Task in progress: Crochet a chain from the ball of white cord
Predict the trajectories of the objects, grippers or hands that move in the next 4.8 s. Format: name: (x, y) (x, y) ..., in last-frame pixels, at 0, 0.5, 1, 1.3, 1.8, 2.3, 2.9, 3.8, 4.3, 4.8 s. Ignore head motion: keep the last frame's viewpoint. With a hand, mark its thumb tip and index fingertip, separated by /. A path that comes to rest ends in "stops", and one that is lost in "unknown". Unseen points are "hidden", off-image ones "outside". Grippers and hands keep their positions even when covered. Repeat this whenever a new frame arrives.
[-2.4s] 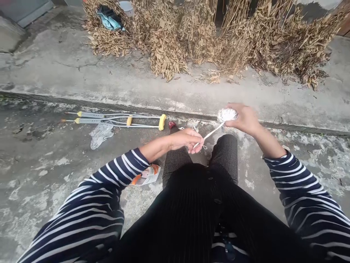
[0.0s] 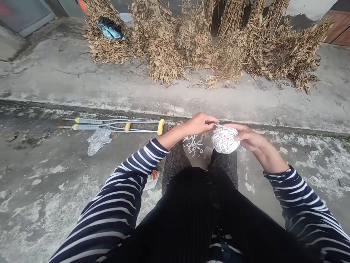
ball of white cord: (225, 140) (253, 125) (246, 131) (239, 136) (256, 133) (245, 137) (234, 142) (241, 139) (232, 128) (221, 139)
left hand: (215, 128)/(217, 130) (208, 137)/(205, 138) (215, 118)/(219, 109) (228, 128)/(230, 126) (204, 123)/(203, 127) (190, 107)/(192, 105) (220, 131)/(223, 128) (190, 124)/(184, 128) (189, 110)/(194, 118) (190, 73)/(196, 71)
right hand: (233, 139)/(222, 129) (261, 118)/(241, 107) (253, 128)/(234, 118) (245, 133)/(230, 126) (262, 131)/(242, 114) unknown

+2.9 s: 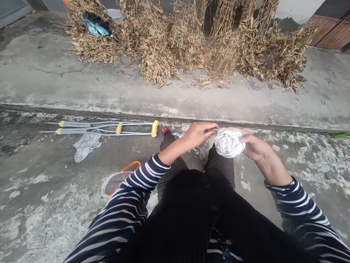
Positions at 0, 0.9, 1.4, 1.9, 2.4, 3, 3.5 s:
ball of white cord: (230, 142) (236, 140) (228, 129) (217, 140) (210, 154) (225, 129) (234, 129)
left hand: (216, 132)/(219, 130) (185, 126)/(179, 131) (184, 112)/(189, 121) (184, 74)/(190, 72) (190, 110)/(190, 110) (213, 126)/(219, 123) (203, 121)/(209, 124)
right hand: (236, 141)/(223, 132) (240, 143)/(230, 133) (228, 136)/(224, 122) (221, 147)/(213, 130) (216, 165)/(209, 145) (232, 130)/(218, 120) (242, 134)/(233, 117)

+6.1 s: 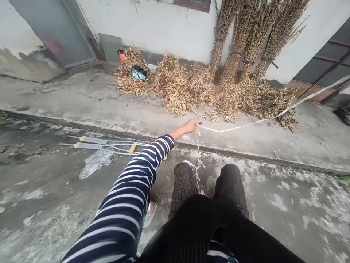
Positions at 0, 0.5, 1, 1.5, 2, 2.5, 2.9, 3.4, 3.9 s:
ball of white cord: hidden hidden (293, 89) (266, 103) (279, 105) (291, 100) (315, 67) outside (260, 102)
left hand: (196, 128)/(202, 126) (177, 145)/(176, 147) unknown

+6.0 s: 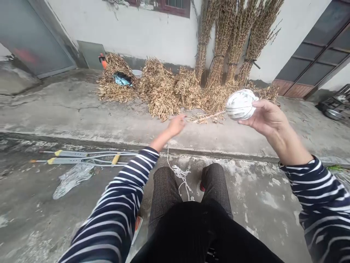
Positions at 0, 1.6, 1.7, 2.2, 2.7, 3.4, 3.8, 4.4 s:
ball of white cord: (242, 104) (226, 119) (222, 121) (220, 117) (212, 139) (225, 143) (218, 147) (209, 152)
left hand: (186, 122)/(188, 118) (205, 144)/(201, 151) (207, 146)/(203, 153) (202, 138)/(202, 138) (208, 141)/(207, 141) (204, 152)/(205, 155) (206, 159)/(202, 164) (205, 146)/(206, 149)
right hand: (248, 105)/(239, 99) (227, 127)/(228, 112) (222, 129)/(225, 113) (215, 127)/(225, 107) (219, 144)/(214, 130) (223, 152)/(228, 135) unknown

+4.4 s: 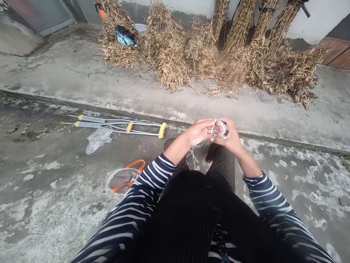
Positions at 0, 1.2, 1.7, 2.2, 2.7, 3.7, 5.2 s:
ball of white cord: (220, 129) (257, 105) (250, 99) (250, 96) (247, 93) (240, 135) (237, 122)
left hand: (217, 122)/(218, 126) (213, 120)/(214, 113) (221, 125)/(222, 129) (214, 128)/(216, 122) (232, 133)/(232, 136) (210, 126)/(212, 122) (224, 128)/(225, 130)
right hand: (213, 138)/(217, 121) (251, 115)/(256, 96) (246, 107)/(247, 91) (252, 103)/(249, 86) (251, 95)/(245, 87) (244, 142)/(238, 129) (241, 128)/(232, 112)

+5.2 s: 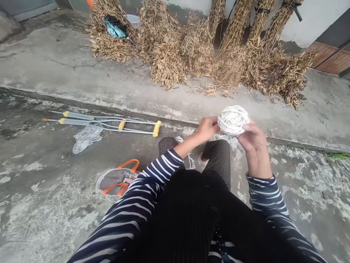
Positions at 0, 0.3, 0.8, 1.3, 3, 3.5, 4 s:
ball of white cord: (234, 121) (245, 119) (262, 113) (287, 104) hidden hidden (285, 62)
left hand: (220, 126)/(222, 128) (215, 127)/(214, 132) (179, 110)/(179, 114) (211, 111)/(214, 103) (204, 114)/(205, 118) (194, 117)/(195, 119) (249, 91)/(252, 81)
right hand: (238, 127)/(229, 110) (250, 125)/(238, 110) unknown

